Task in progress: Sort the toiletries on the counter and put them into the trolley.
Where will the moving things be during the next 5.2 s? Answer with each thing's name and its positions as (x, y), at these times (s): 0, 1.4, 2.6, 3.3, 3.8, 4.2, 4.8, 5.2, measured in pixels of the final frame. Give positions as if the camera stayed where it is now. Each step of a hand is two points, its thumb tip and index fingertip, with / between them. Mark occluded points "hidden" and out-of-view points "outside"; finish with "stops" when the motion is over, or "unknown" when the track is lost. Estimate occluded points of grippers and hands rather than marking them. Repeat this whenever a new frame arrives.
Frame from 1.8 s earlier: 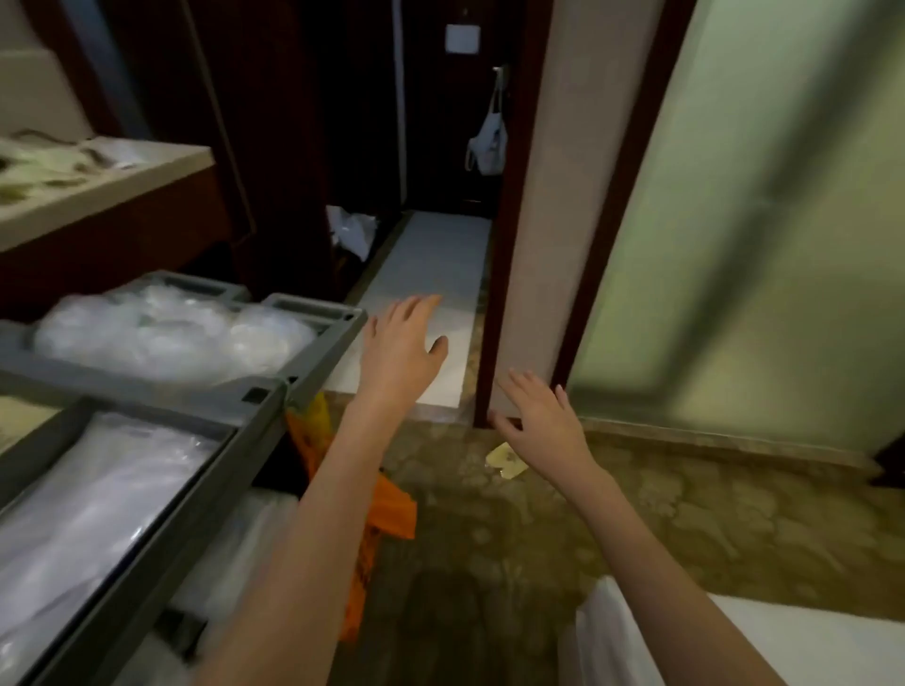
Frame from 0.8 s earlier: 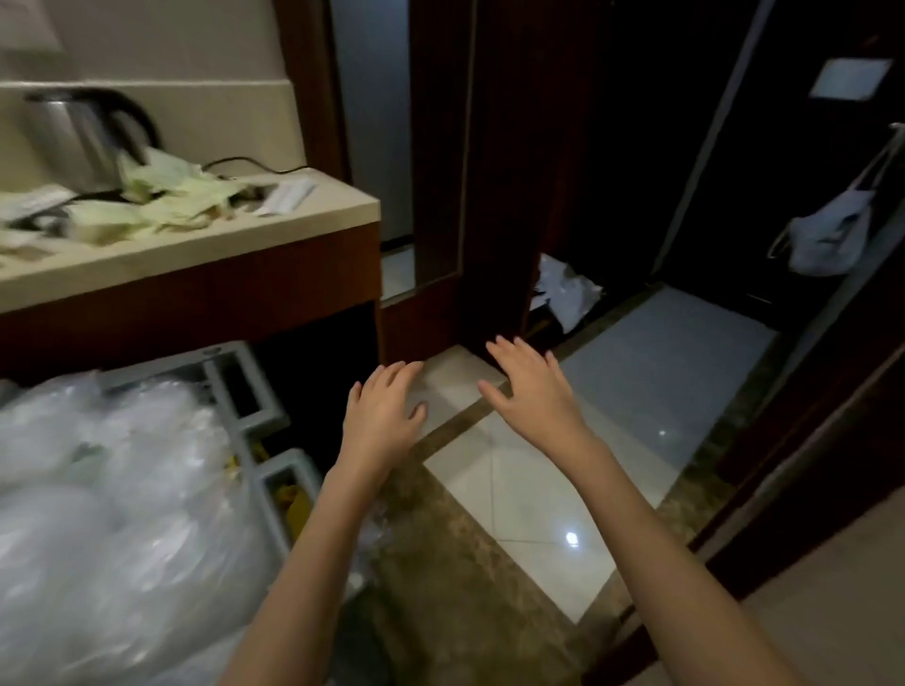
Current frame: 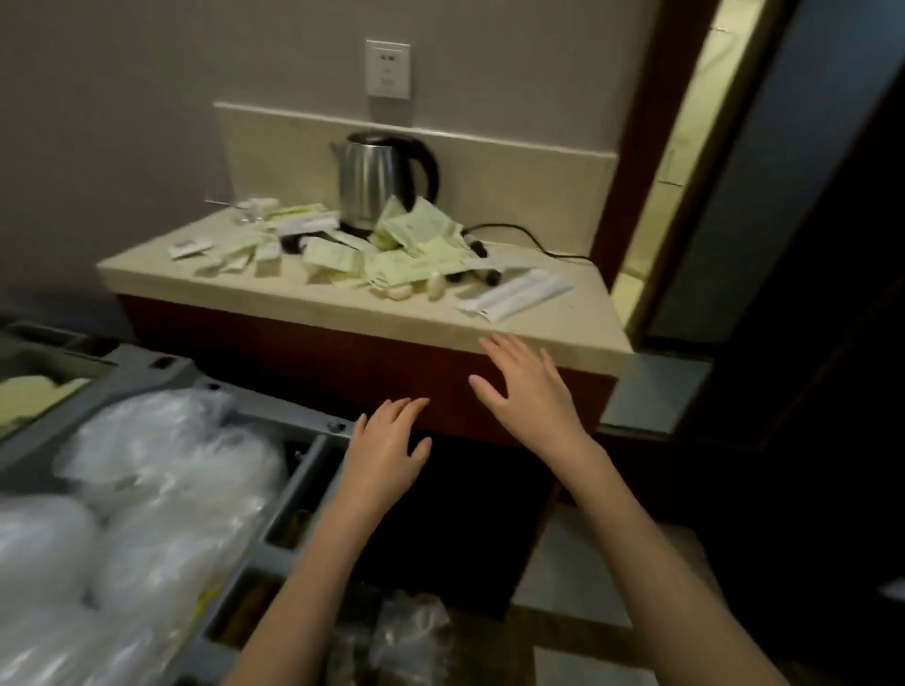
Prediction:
bunch of long white packets: (515, 294) (471, 218) (369, 270) (378, 236) (345, 262) (359, 256) (274, 297) (297, 300)
long yellow packet: (431, 270) hidden (408, 274) (399, 222) (365, 264) (374, 252) (299, 298) (322, 301)
long yellow striped packet: hidden hidden hidden hidden (421, 269) (423, 229) hidden hidden
yellow striped sachet: (332, 256) (332, 256) (332, 256) (332, 256) (332, 256) (332, 256) (339, 288) (331, 267)
left hand: (430, 431)/(427, 390) (483, 237)/(474, 220) (391, 260)/(380, 261) (397, 223)/(375, 225) (363, 247)/(344, 255) (375, 245)/(372, 248) (294, 280)/(275, 286) (322, 285)/(314, 285)
right hand: (470, 372)/(481, 331) (502, 273)/(489, 254) (417, 274)/(408, 253) (400, 222)/(396, 216) (427, 274)/(420, 259) (422, 224)/(416, 219) (342, 290)/(335, 272) (342, 271)/(341, 256)

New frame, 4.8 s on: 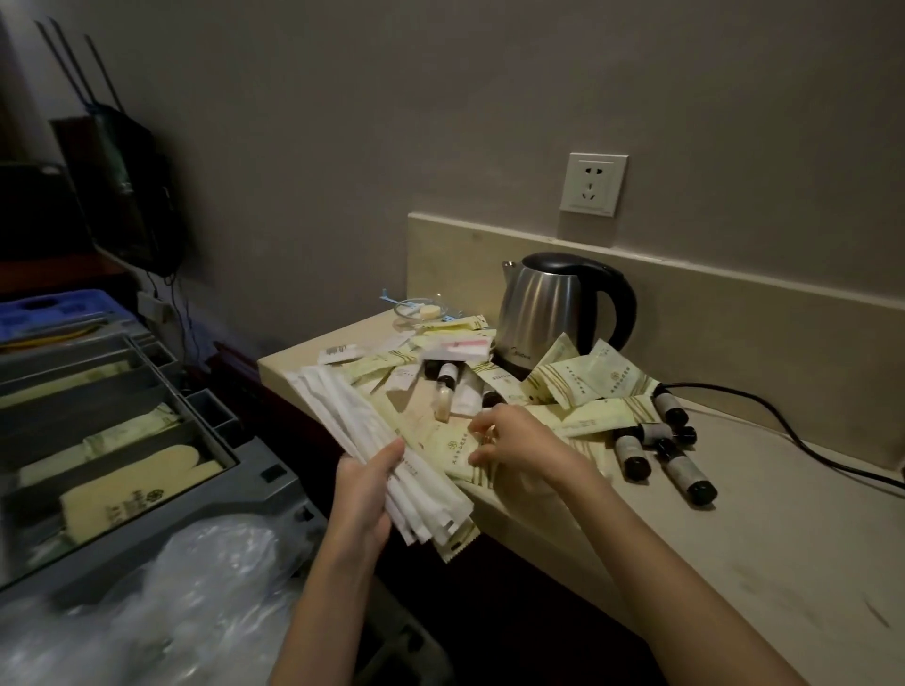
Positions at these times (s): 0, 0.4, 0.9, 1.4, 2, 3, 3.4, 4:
bunch of long white packets: (379, 453) (402, 465) (410, 461) (415, 463) (459, 428) (176, 589) outside outside
long yellow packet: (410, 455) (433, 469) (438, 470) (445, 470) (485, 427) (234, 575) outside outside
long yellow striped packet: hidden hidden hidden hidden (508, 425) (261, 559) outside outside
yellow striped sachet: (461, 453) (453, 430) (451, 435) (456, 440) (546, 456) (301, 618) outside outside
round white wrapped soap: (539, 481) (539, 481) (539, 481) (539, 481) hidden (497, 483) (72, 614) outside
round white wrapped soap: (593, 489) (593, 489) (593, 489) (593, 489) (593, 489) (517, 482) (117, 603) outside
left hand: (404, 440)/(387, 435) (435, 455)/(430, 445) (435, 452)/(420, 443) (443, 453)/(435, 450) (484, 418)/(480, 417) (227, 573)/(235, 549) outside outside
right hand: (465, 457)/(465, 424) (469, 435)/(472, 414) (520, 453)/(519, 429) (519, 450)/(518, 432) (522, 399)/(507, 397) (466, 491)/(477, 475) outside/(18, 632) outside

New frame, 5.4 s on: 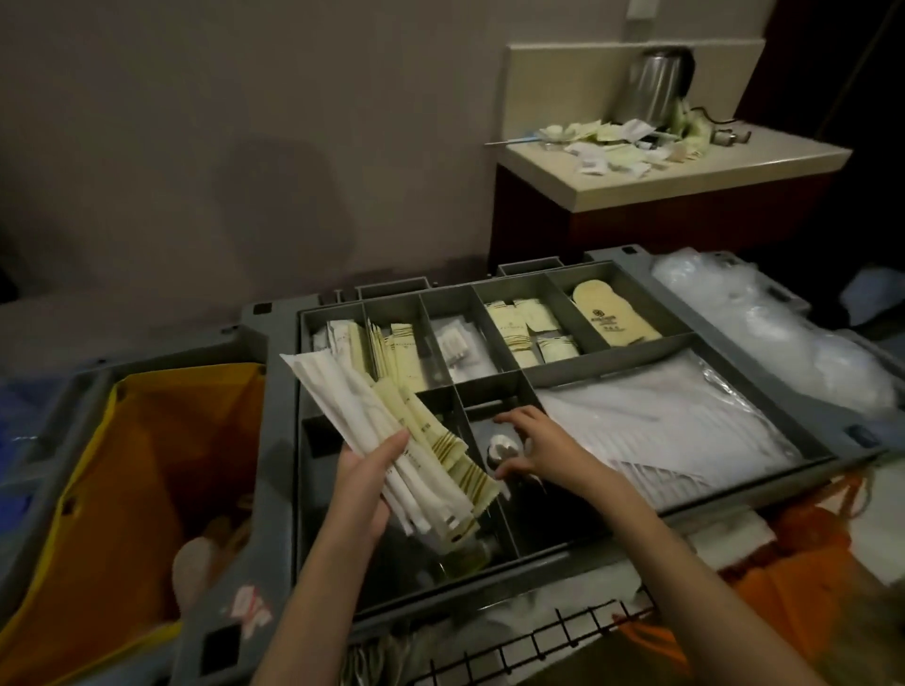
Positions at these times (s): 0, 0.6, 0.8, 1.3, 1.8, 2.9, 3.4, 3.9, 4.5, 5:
bunch of long white packets: (375, 443) (406, 399) (408, 392) (435, 351) (444, 335) (467, 339) (376, 348) (357, 362) stops
long yellow packet: (417, 440) (440, 402) (442, 394) (462, 360) (469, 345) (494, 348) (409, 356) (391, 371) (398, 370) (375, 347)
long yellow striped packet: hidden hidden hidden (472, 356) (476, 341) (504, 341) (434, 337) (414, 349) (403, 341) (403, 341)
yellow striped sachet: (467, 474) (457, 389) (451, 367) (538, 315) stops
round white wrapped soap: (502, 450) (518, 486) stops
left hand: (409, 432)/(393, 412) (431, 389)/(419, 381) (433, 385)/(417, 374) (460, 343)/(445, 339) (466, 327)/(451, 326) (493, 327)/(473, 326) (403, 343)/(390, 336) (379, 351)/(364, 349) (375, 355)/(358, 345) (373, 353)/(357, 345)
right hand: (492, 470)/(491, 416) (449, 387)/(449, 379) (455, 368)/(456, 366) (552, 313)/(552, 305) (553, 307)/(549, 308) (505, 323)/(498, 313) (435, 319)/(429, 305) (408, 329)/(404, 307) (389, 338)/(387, 324) (376, 338)/(375, 320)

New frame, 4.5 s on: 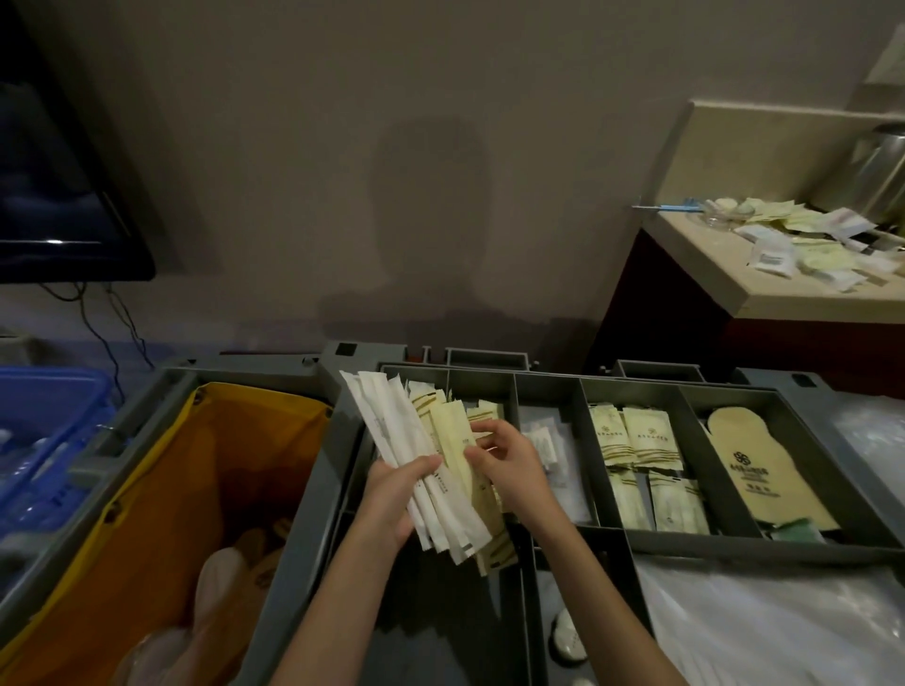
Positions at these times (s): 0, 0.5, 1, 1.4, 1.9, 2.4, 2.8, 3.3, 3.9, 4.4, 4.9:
bunch of long white packets: (414, 464) (415, 463) (389, 457) (338, 452) (330, 458) (330, 460) (372, 452) (355, 445) (408, 445) hidden hidden
long yellow packet: (465, 478) (446, 443) (422, 424) (422, 424) (422, 424) hidden hidden hidden hidden hidden hidden
left hand: (444, 460)/(427, 439) (442, 459)/(426, 438) (413, 437)/(402, 433) (378, 446)/(372, 432) (365, 452)/(359, 441) (363, 449)/(354, 444) (390, 439)/(391, 436) (374, 424)/(352, 411) (406, 422)/(375, 386) outside unknown
right hand: (465, 442)/(467, 420) (450, 439)/(455, 415) (415, 442)/(418, 421) (406, 445)/(392, 426) (414, 437)/(429, 432) (430, 429)/(428, 436) (502, 432)/(512, 422) (423, 428)/(415, 414) (515, 485)/(516, 462) outside unknown

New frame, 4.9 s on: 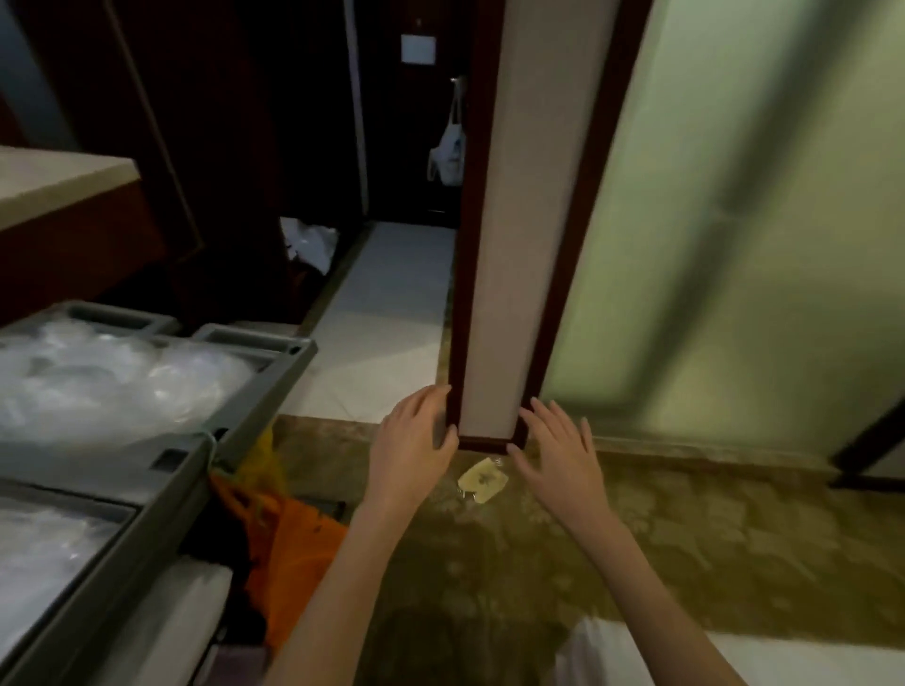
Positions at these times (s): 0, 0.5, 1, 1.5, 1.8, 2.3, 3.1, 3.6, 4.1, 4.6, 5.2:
left hand: (457, 422)/(446, 378) (341, 298)/(326, 278) (360, 193)/(351, 177) (160, 218)/(132, 209) (8, 169)/outside outside outside outside outside outside outside
right hand: (509, 437)/(521, 397) (364, 255)/(364, 236) (382, 195)/(384, 192) (148, 167)/(130, 155) (15, 159)/outside outside outside outside outside outside outside

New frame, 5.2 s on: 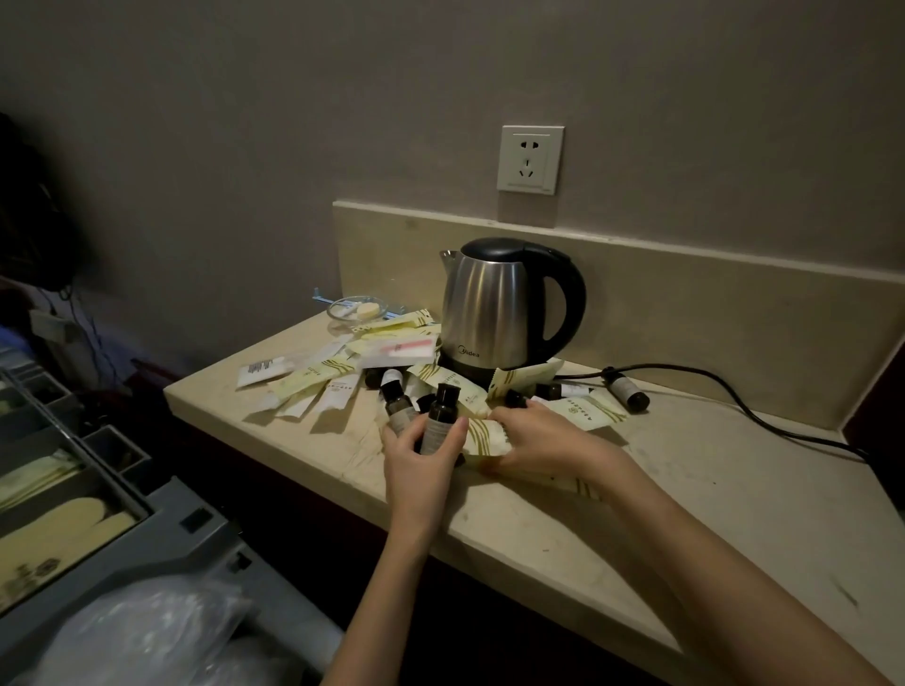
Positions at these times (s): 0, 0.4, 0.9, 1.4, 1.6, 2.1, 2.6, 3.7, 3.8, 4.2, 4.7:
bunch of small dark bottles: (426, 420) (405, 422) (398, 447) (383, 539) (347, 584) outside hidden outside outside outside outside
bunch of yellow striped packets: (502, 443) (489, 439) (501, 395) (503, 449) (464, 469) (150, 544) outside outside outside outside outside
left hand: (467, 417)/(452, 415) (437, 412)/(435, 417) (437, 430)/(440, 444) (438, 508)/(434, 508) (412, 553)/(400, 529) outside outside outside outside outside outside
right hand: (471, 460)/(472, 420) (470, 459)/(475, 424) (501, 421)/(517, 389) (513, 465)/(522, 431) (478, 486)/(484, 444) (219, 541)/(214, 480) outside outside outside outside outside

